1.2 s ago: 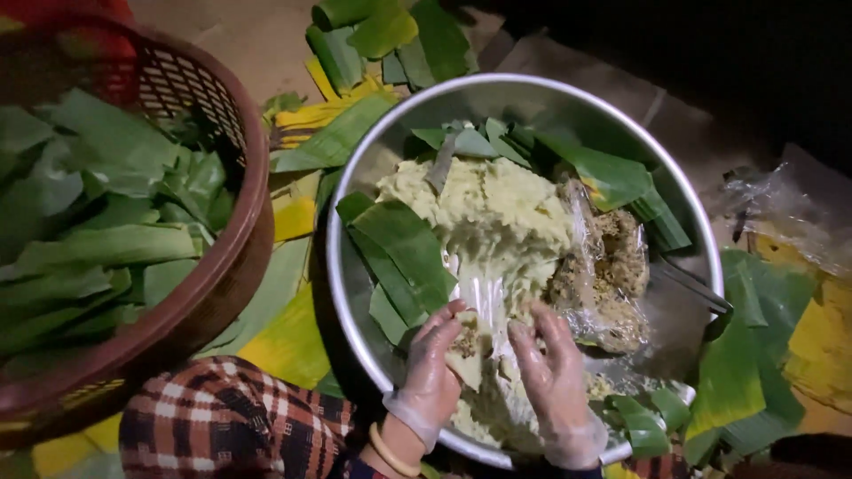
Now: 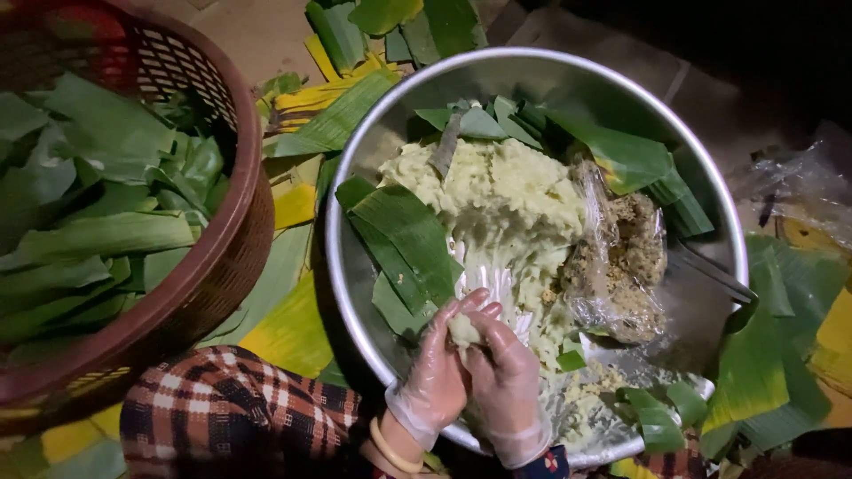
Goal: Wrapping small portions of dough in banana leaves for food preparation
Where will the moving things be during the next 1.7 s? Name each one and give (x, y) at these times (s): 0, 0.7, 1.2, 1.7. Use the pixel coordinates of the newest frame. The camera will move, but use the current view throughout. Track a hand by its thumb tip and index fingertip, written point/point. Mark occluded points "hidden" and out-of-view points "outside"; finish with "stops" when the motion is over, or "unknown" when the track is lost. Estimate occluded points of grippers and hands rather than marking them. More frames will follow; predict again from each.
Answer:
left hand: (450, 306)/(487, 294) (447, 322)/(458, 280) (443, 309)/(458, 291) (446, 312)/(460, 292)
right hand: (467, 349)/(455, 316) (460, 351)/(463, 293) (452, 353)/(449, 303) (455, 356)/(450, 305)

